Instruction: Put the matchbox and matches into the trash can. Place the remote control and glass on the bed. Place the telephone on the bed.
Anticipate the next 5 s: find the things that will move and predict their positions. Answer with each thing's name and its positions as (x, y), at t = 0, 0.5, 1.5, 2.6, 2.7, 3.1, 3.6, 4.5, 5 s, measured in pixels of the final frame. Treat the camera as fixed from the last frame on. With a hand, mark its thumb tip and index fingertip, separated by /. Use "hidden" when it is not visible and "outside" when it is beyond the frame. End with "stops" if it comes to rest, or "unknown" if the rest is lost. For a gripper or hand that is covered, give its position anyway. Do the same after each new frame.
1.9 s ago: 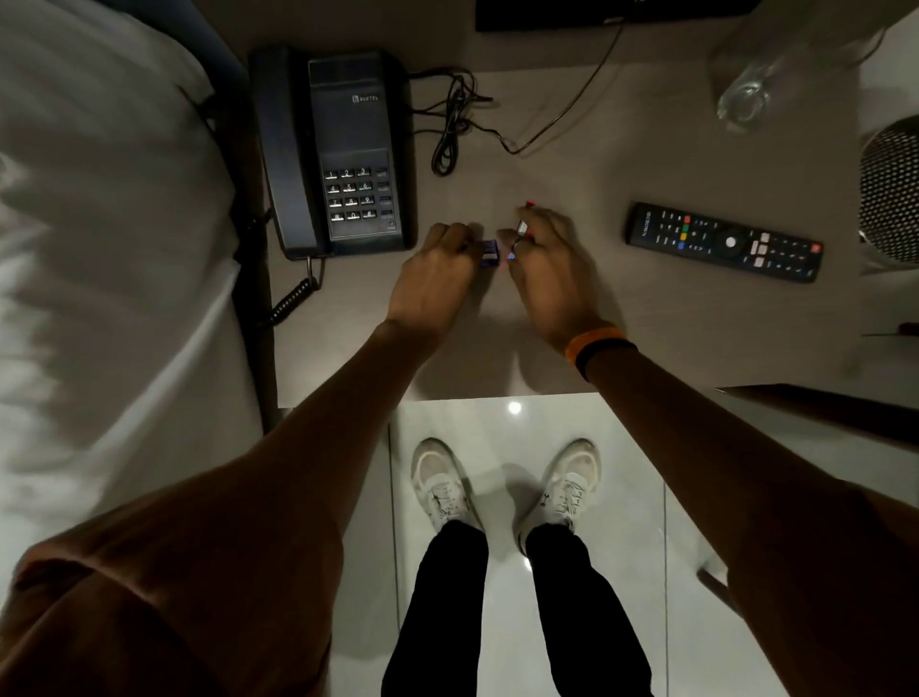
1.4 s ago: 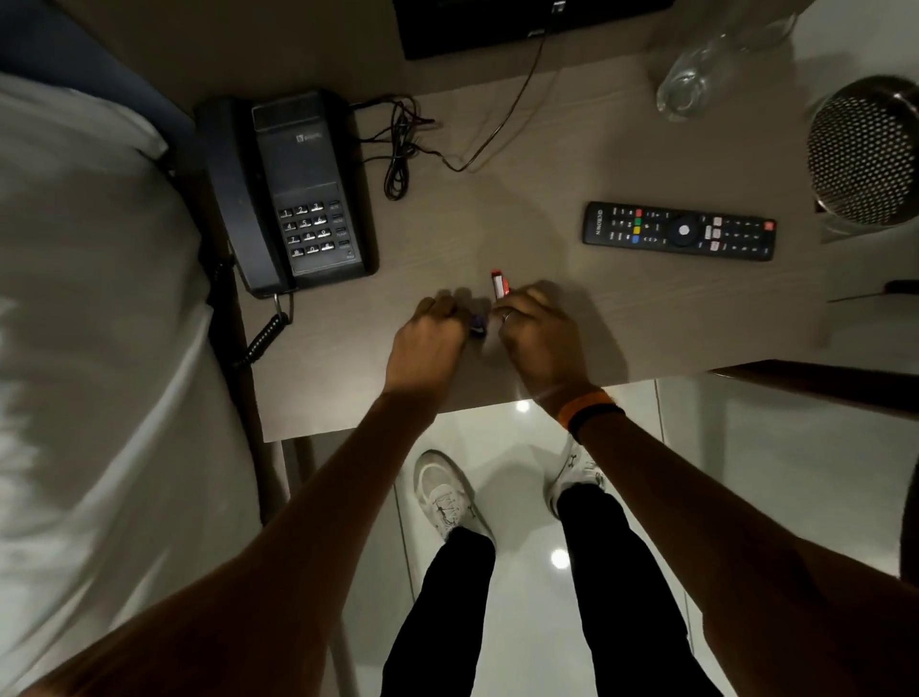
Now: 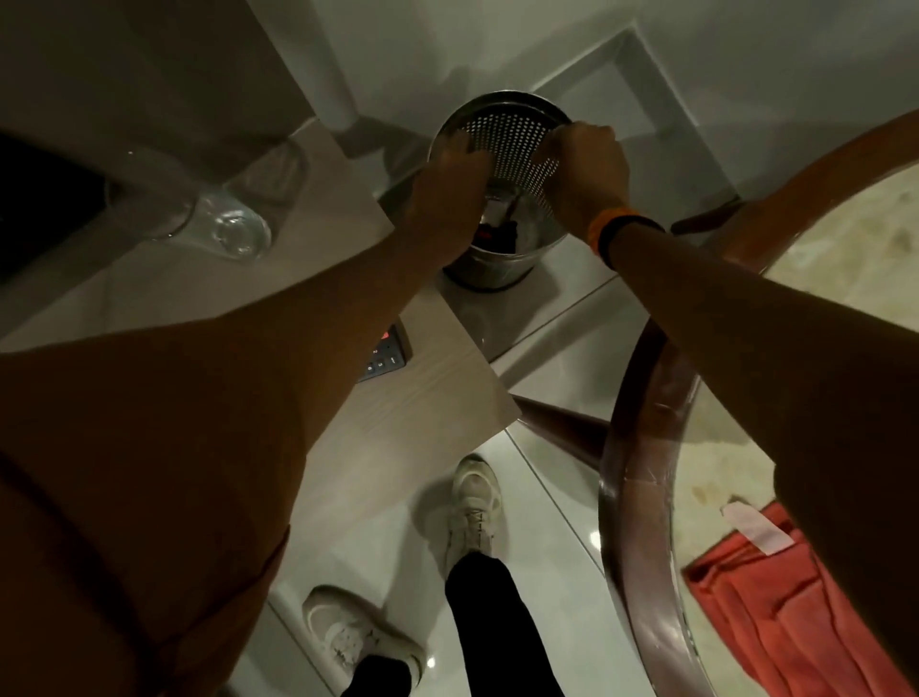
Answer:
black remote control: (379, 355) (379, 355) (320, 379) outside outside outside outside hidden hidden
clear drinking glass: (194, 213) (194, 213) (217, 199) outside outside outside outside hidden hidden
left hand: (476, 184)/(478, 170) (394, 263)/(395, 223) (266, 446)/(231, 396) outside outside outside outside outside outside
right hand: (553, 184)/(548, 153) (473, 212)/(474, 180) (211, 259)/(208, 175) outside outside outside outside outside outside

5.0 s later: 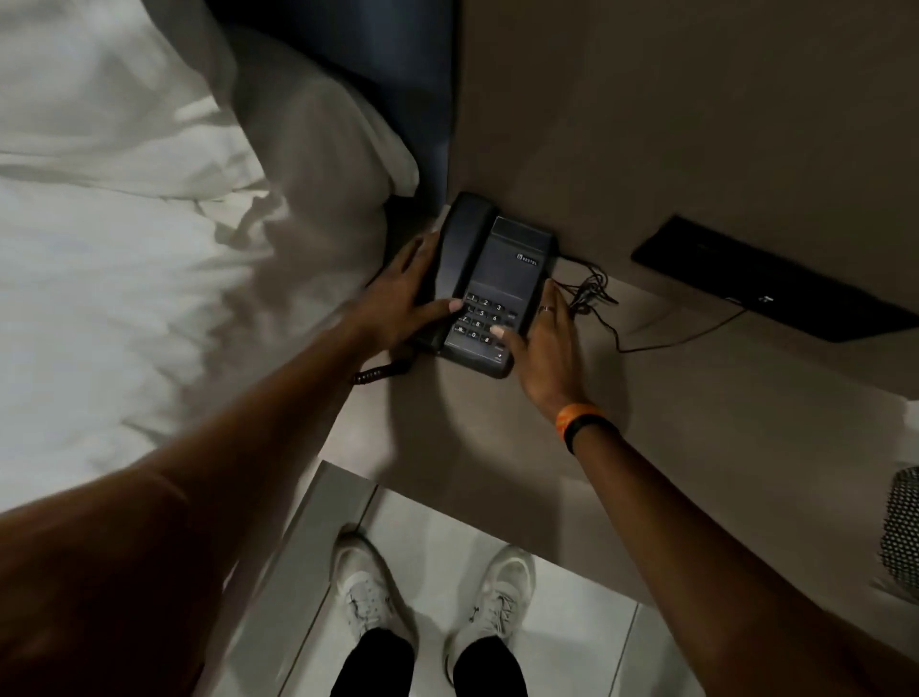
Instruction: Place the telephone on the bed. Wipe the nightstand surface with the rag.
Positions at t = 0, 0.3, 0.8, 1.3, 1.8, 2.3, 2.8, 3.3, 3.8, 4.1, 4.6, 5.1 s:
black corded telephone: (485, 283) (490, 290) (395, 419) outside outside outside stops
thin black bundled cable: (589, 292) (589, 292) (526, 322) (431, 313) (496, 305) (538, 299) stops
red rag: hidden hidden hidden hidden hidden hidden hidden outside outside outside outside (544, 563)
left hand: (458, 302)/(435, 232) (465, 309)/(439, 242) (380, 471)/(231, 405) outside outside outside (415, 460)/(407, 382) (677, 620)/(676, 525) outside outside outside (507, 577)/(533, 558)
right hand: (497, 324)/(551, 281) (505, 310)/(534, 290) (428, 394)/(437, 336) outside outside outside (479, 432)/(524, 371) (736, 653)/(807, 626) outside outside outside (564, 593)/(547, 559)

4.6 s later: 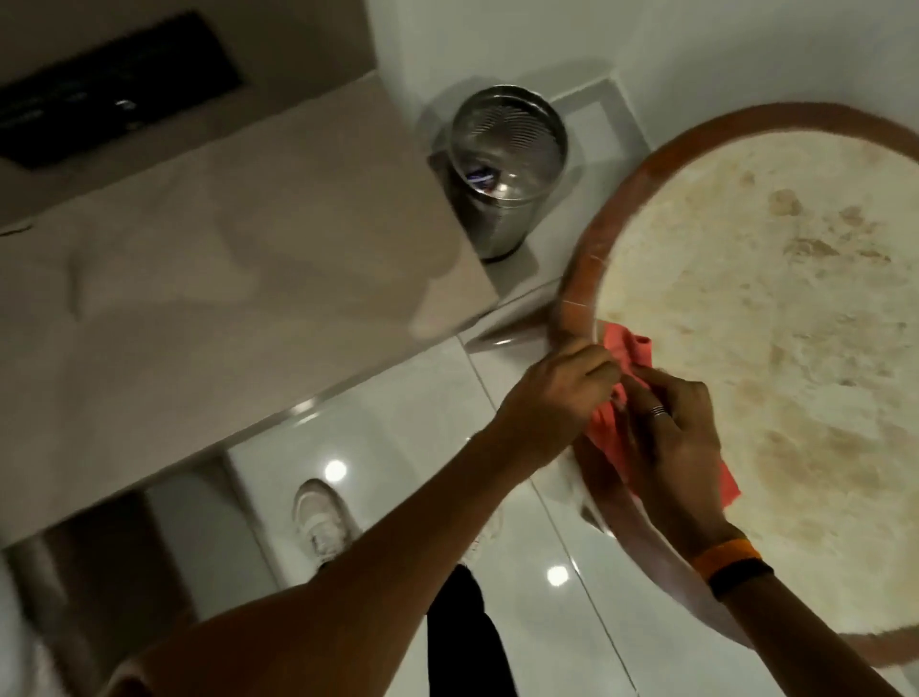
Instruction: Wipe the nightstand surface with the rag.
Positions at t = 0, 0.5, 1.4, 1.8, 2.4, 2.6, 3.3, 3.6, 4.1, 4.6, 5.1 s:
red rag: (639, 417) (204, 438) (89, 442) (106, 366) (131, 256) (131, 266) (205, 422) (193, 392) (179, 231) (243, 206) (326, 347)
left hand: (605, 372)/(605, 375) (113, 483)/(126, 451) (16, 488)/outside unknown
right hand: (623, 397)/(622, 374) (160, 450)/(138, 442) (16, 486)/outside unknown

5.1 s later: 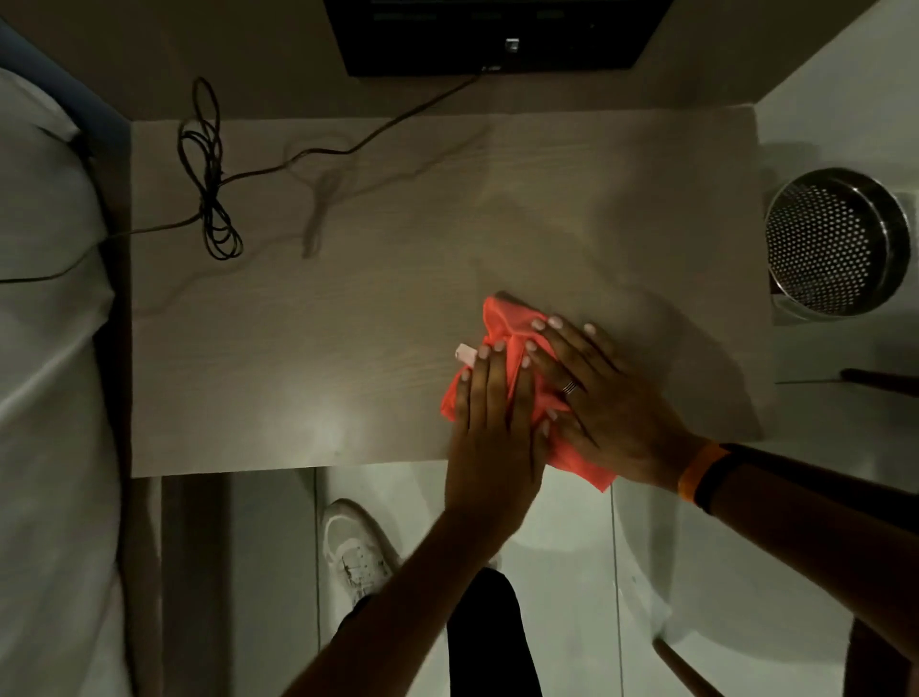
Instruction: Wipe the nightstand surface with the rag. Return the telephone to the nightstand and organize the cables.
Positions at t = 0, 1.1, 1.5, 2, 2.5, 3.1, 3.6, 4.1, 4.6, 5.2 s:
red rag: (528, 388) (662, 177) (704, 182) (684, 288) (662, 408) (534, 418) (407, 421) (351, 412) (373, 409) (373, 409)
left hand: (545, 419)/(522, 364) (687, 187)/(679, 129) (715, 201)/(730, 144) unknown
right hand: (551, 403)/(537, 343) (702, 182)/(708, 123) (730, 200)/(759, 153) unknown

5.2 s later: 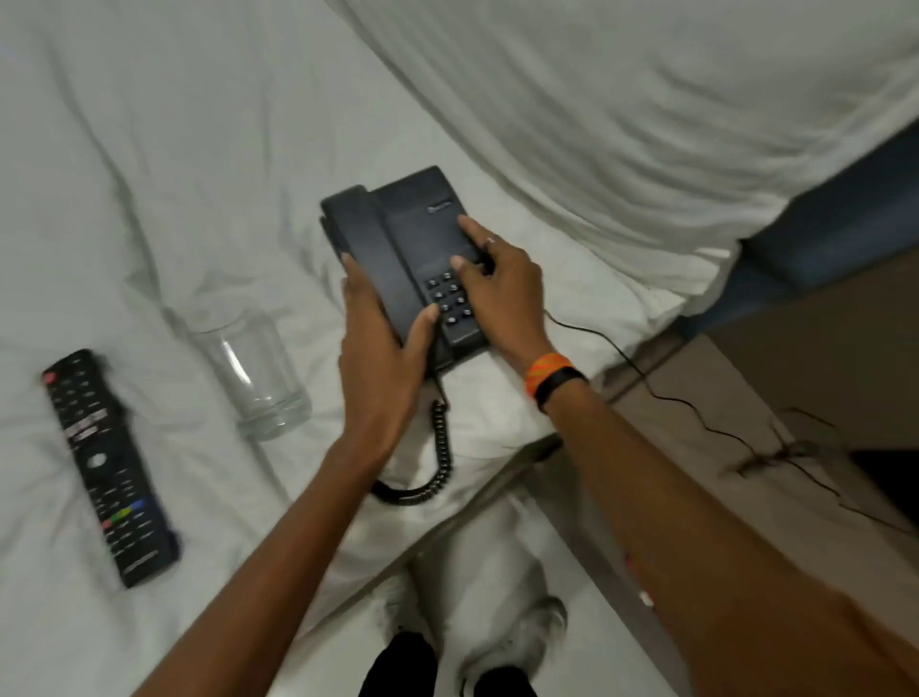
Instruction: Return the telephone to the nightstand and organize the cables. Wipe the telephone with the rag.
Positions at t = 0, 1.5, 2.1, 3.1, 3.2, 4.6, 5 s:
black corded telephone: (409, 266) (706, 423) (719, 409) (716, 414) (715, 413) (739, 417) (742, 414)
thin black bundled cable: (783, 454) (783, 454) (818, 466) (826, 435) (826, 433) (861, 442) (861, 442)
left hand: (442, 301)/(361, 240) (693, 437)/(713, 373) (707, 418)/(721, 353) (704, 421)/(709, 364) (703, 421)/(703, 363) (728, 408)/(726, 365) (702, 492)/(711, 448)
right hand: (467, 261)/(472, 216) (732, 462)/(746, 441) (775, 484)/(786, 477) (786, 437)/(792, 422) (784, 439)/(789, 417) (772, 453)/(792, 436) (744, 506)/(781, 488)

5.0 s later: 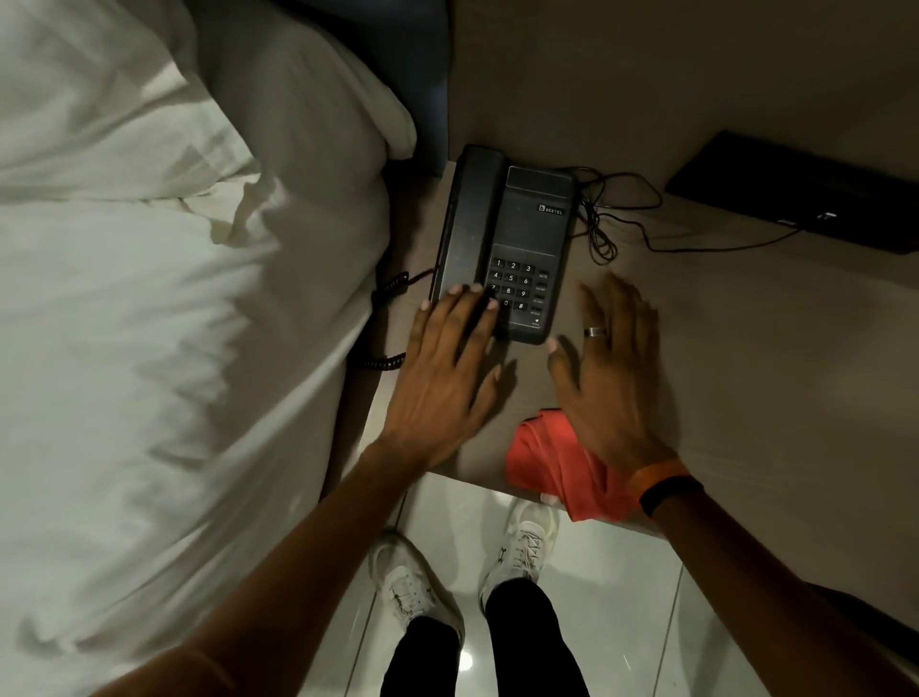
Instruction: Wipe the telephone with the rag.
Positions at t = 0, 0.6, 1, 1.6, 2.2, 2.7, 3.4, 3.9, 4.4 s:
red rag: (567, 464) (559, 432) (484, 120) (469, 210) (454, 274) (512, 233) (539, 230) (542, 239) (532, 290)
left hand: (506, 371)/(493, 310) (528, 427)/(535, 384) (441, 160)/(452, 137) (466, 337)/(453, 200) (448, 342)/(441, 311) (498, 281)/(518, 239) (463, 335)/(475, 189) (461, 338)/(474, 189) (470, 325)/(473, 191)
right hand: (565, 348)/(593, 296) (553, 420)/(548, 397) (480, 155)/(490, 141) (479, 321)/(474, 170) (479, 328)/(457, 276) (522, 266)/(535, 213) (489, 303)/(521, 171) (487, 310)/(519, 177) (474, 361)/(503, 243)

